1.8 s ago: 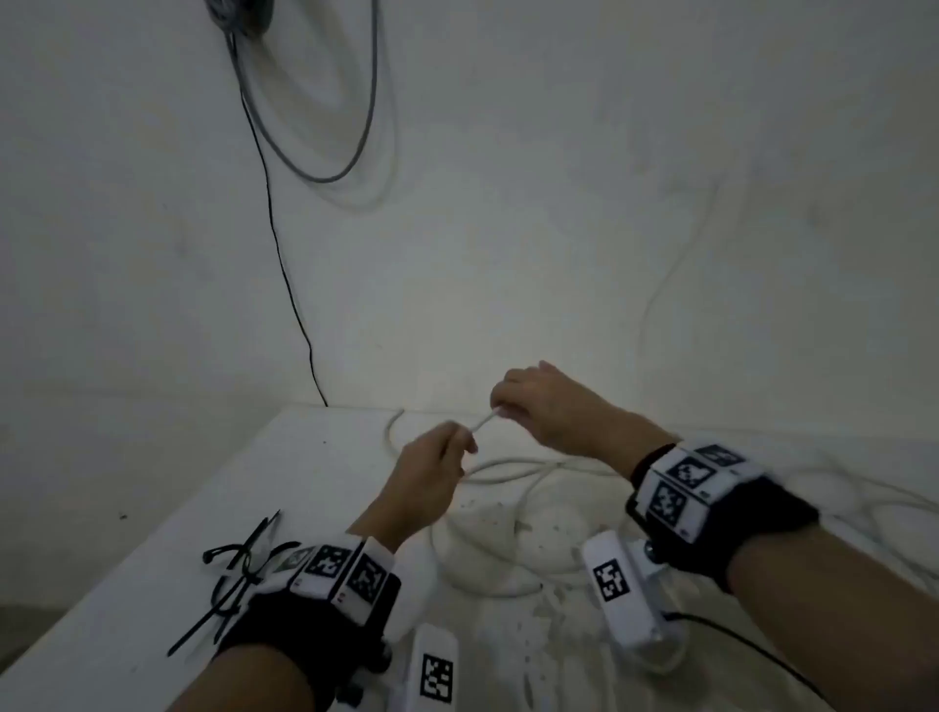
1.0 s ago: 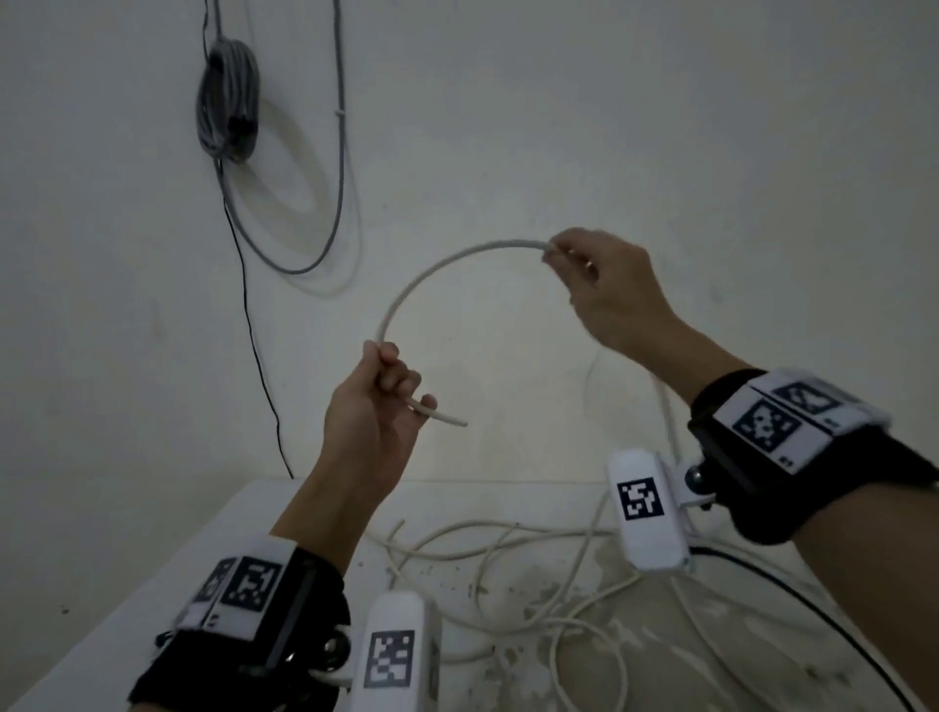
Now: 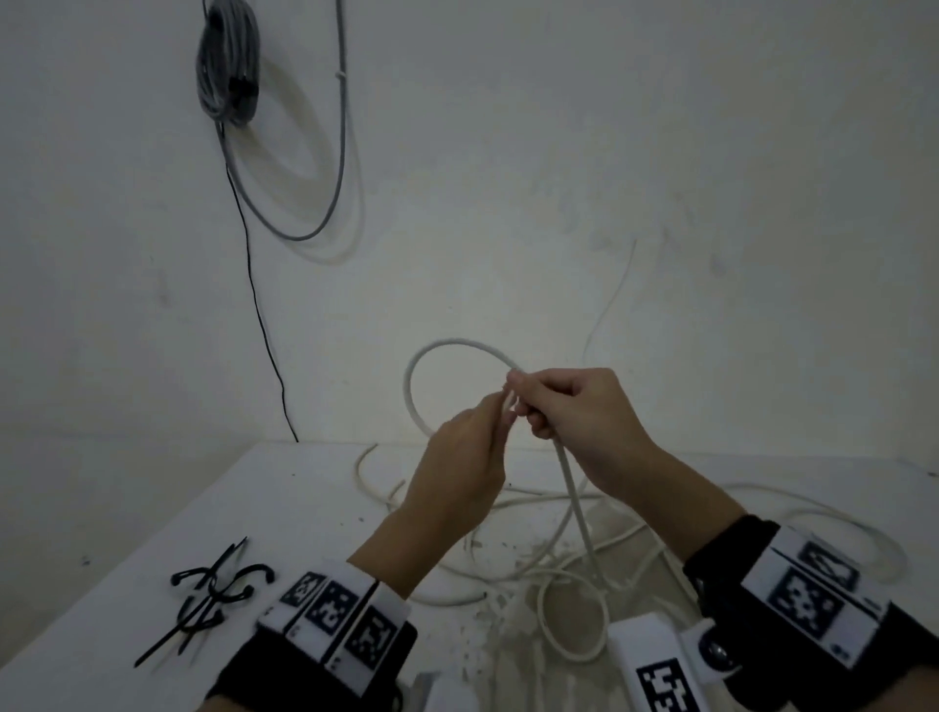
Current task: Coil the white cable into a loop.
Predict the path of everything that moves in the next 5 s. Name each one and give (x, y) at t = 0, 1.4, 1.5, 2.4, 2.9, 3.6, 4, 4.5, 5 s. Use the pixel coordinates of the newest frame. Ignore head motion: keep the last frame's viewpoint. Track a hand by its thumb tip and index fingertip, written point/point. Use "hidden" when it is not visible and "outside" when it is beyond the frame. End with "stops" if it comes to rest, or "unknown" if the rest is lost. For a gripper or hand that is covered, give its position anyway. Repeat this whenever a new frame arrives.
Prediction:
white cable: (477, 352) (477, 410) (475, 421) (420, 361) (419, 389) (458, 388) (455, 393) (488, 429) (497, 446)
left hand: (513, 405)/(523, 404) (435, 365)/(425, 386) (437, 370)/(437, 389) (348, 302)/(352, 368) (361, 310)/(351, 371) (480, 383)/(462, 415) (484, 414)/(471, 423) (455, 370)/(455, 403) (454, 408)/(461, 439)
right hand: (515, 375)/(504, 401) (494, 340)/(493, 321) (484, 345)/(470, 350) (458, 513)/(452, 529) (562, 386)/(575, 416) (489, 364)/(481, 357) (475, 396)/(483, 388) (504, 328)/(500, 383) (493, 365)/(492, 380)

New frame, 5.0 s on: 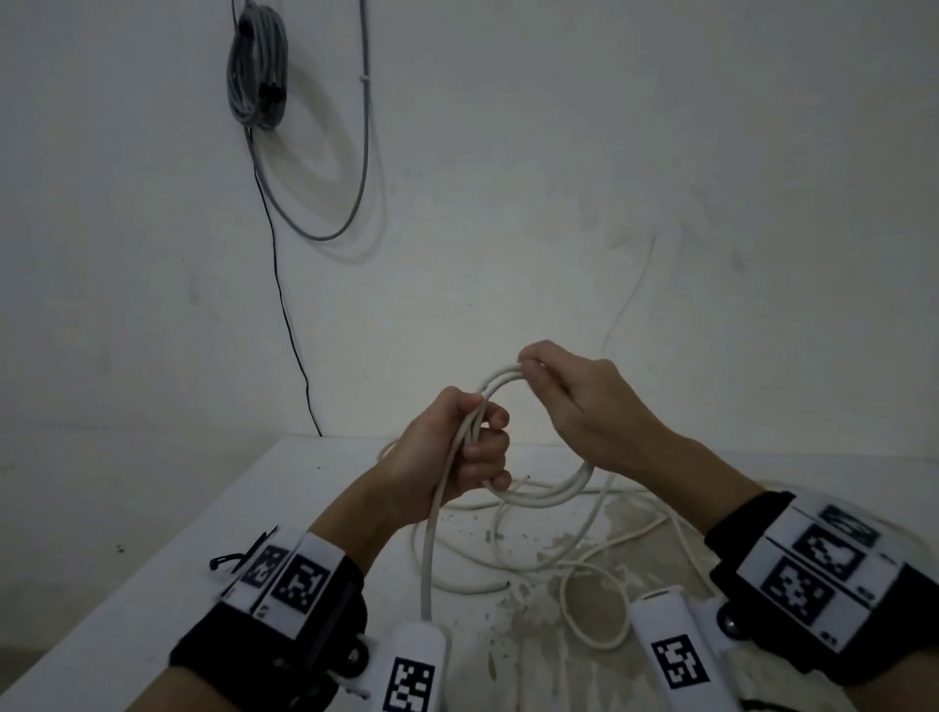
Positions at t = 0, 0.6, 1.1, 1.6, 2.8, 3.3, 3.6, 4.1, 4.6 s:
white cable: (525, 437) (490, 385) (444, 376) (449, 390) (502, 505) (513, 523) (518, 551) (497, 551) (476, 533)
left hand: (482, 401)/(491, 430) (425, 323)/(426, 390) (384, 326)/(398, 378) (399, 328)/(400, 369) (481, 401)/(471, 458) (505, 426)/(490, 469) (525, 446)/(509, 494) (517, 451)/(491, 507) (470, 440)/(494, 440)
right hand: (521, 360)/(519, 375) (561, 356)/(504, 387) (527, 478)/(555, 515) (534, 474)/(522, 490) (517, 433)/(492, 412) (519, 450)/(493, 420) (519, 456)/(517, 485) (508, 451)/(522, 512) (489, 432)/(501, 479)

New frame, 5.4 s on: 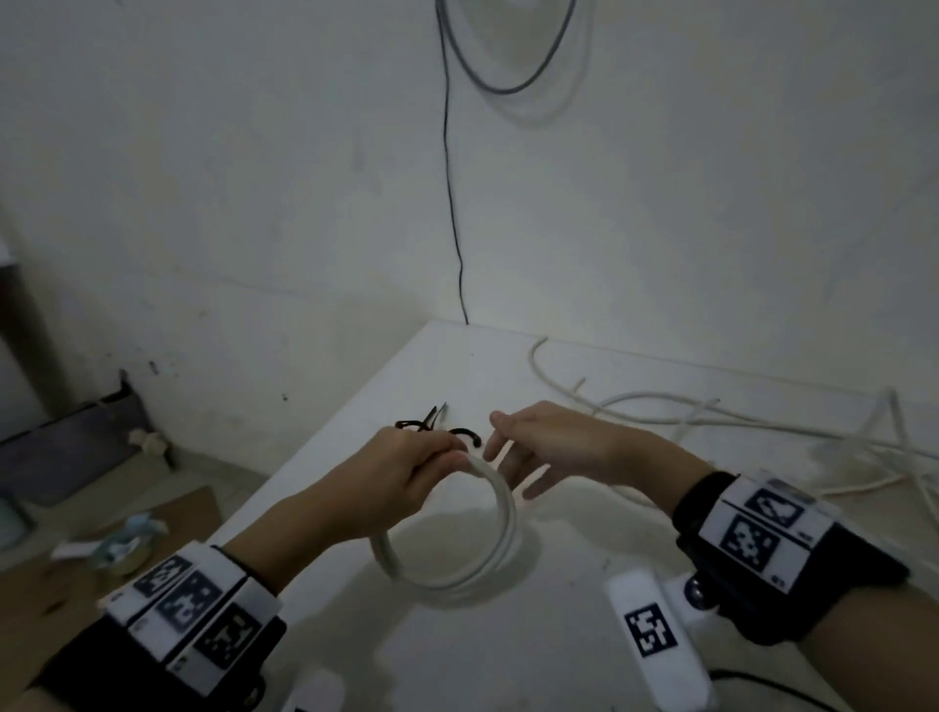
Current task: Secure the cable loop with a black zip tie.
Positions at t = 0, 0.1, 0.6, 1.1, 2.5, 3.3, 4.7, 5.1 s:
white cable: (445, 524) (411, 533) (414, 516) (492, 498) (773, 462) (759, 476) (751, 429) (762, 446)
black zip tie: (461, 435) (461, 435) (463, 423) (531, 371) (808, 387) (843, 349) (815, 373) (819, 388)
left hand: (468, 451)/(474, 460) (435, 456)/(441, 469) (434, 443)/(439, 466) (506, 425)/(509, 443) (755, 366)/(772, 411) (759, 377)/(774, 403) (725, 336)/(759, 359) (756, 349)/(772, 384)
right hand: (488, 418)/(488, 463) (479, 428)/(476, 441) (492, 423)/(494, 425) (579, 371)/(572, 372) (812, 415)/(786, 349) (820, 371)/(784, 374) (841, 335)/(814, 347) (812, 384)/(779, 393)

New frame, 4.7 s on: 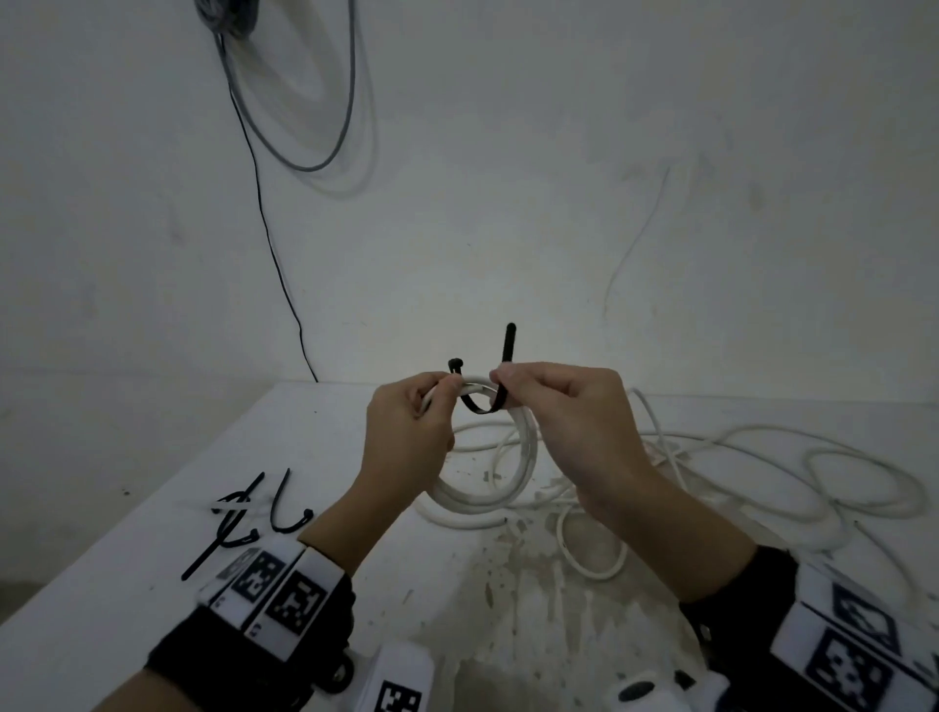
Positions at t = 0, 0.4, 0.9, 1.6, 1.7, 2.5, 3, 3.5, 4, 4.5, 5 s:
white cable: (480, 445) (484, 458) (483, 461) (500, 452) (504, 453) (499, 472) (519, 488) (511, 478) (509, 487) (515, 479) (506, 480)
black zip tie: (490, 393) (497, 404) (507, 406) (535, 405) (537, 409) (526, 420) (554, 407) (547, 368) (529, 380) (533, 368) (529, 357)
left hand: (451, 371)/(477, 386) (469, 379)/(486, 405) (485, 386)/(502, 406) (513, 406)/(509, 413) (517, 415)/(515, 418) (517, 417)/(529, 415) (533, 423)/(543, 437) (498, 399)/(516, 410) (502, 398)/(524, 395) (510, 390)/(533, 391) (488, 397)/(510, 396)
right hand: (503, 362)/(488, 373) (497, 402)/(485, 412) (502, 404)/(487, 417) (528, 393)/(533, 397) (526, 400)/(529, 401) (503, 369)/(506, 404) (550, 339)/(550, 344) (532, 379)/(540, 361) (520, 383)/(543, 374) (526, 359)/(548, 345) (503, 380)/(503, 365)

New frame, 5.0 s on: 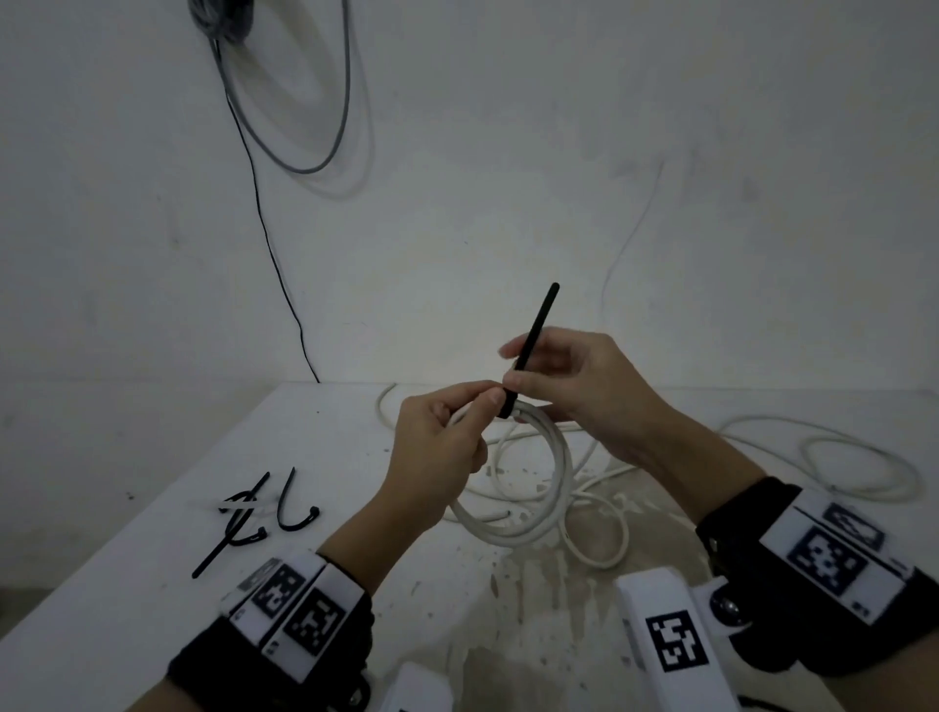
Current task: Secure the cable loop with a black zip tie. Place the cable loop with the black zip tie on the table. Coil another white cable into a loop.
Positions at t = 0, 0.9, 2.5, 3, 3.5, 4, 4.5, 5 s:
white cable: (509, 471) (491, 452) hidden (843, 395) stops
black zip tie: (528, 351) (476, 363) hidden hidden (872, 381) stops
white cable: hidden hidden (626, 403) (626, 403) (626, 403) (539, 374) (538, 327) (523, 351)
left hand: (489, 391)/(511, 390) (464, 375)/(483, 378) unknown
right hand: (504, 374)/(503, 360) (512, 359)/(507, 401) unknown

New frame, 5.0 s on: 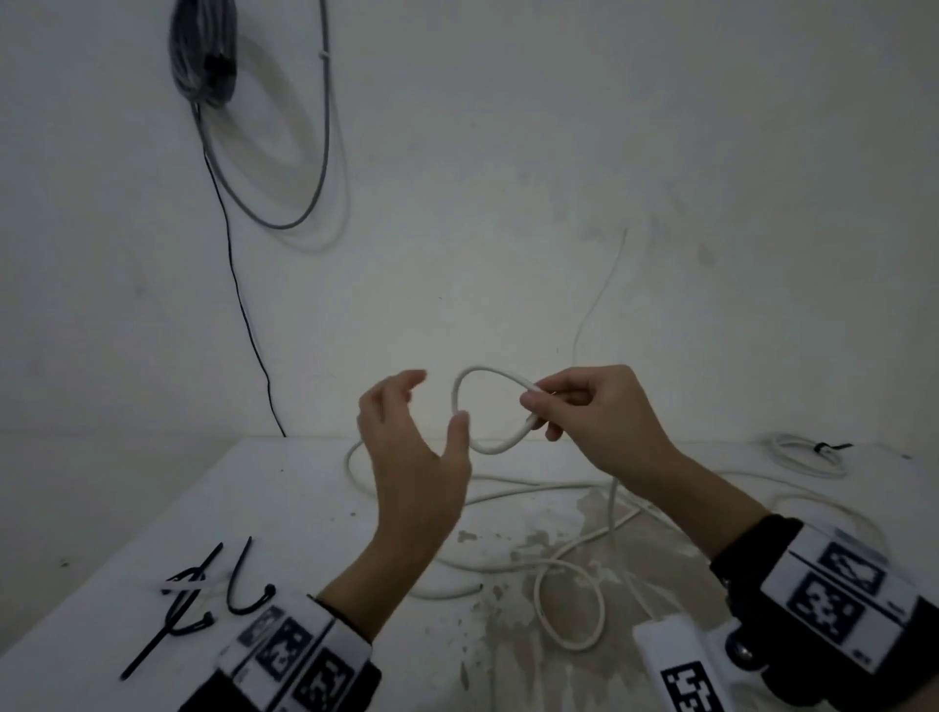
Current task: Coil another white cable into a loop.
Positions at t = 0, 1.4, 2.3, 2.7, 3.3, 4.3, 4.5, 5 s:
white cable: (496, 410) (504, 445) (402, 400) (466, 404) (466, 395) (489, 407) (489, 411) (508, 439)
left hand: (464, 407)/(431, 369) (452, 374)/(476, 405) (340, 318)/(322, 377) (404, 354)/(403, 421) (454, 348)/(463, 392) (428, 337)/(415, 389) (435, 348)/(423, 392) (447, 397)/(444, 418)
right hand: (523, 394)/(526, 399) (501, 366)/(494, 384) (520, 464)/(596, 483) (530, 379)/(506, 390) (434, 407)/(424, 394) (533, 319)/(515, 353) (513, 319)/(481, 316) (499, 360)/(485, 378)

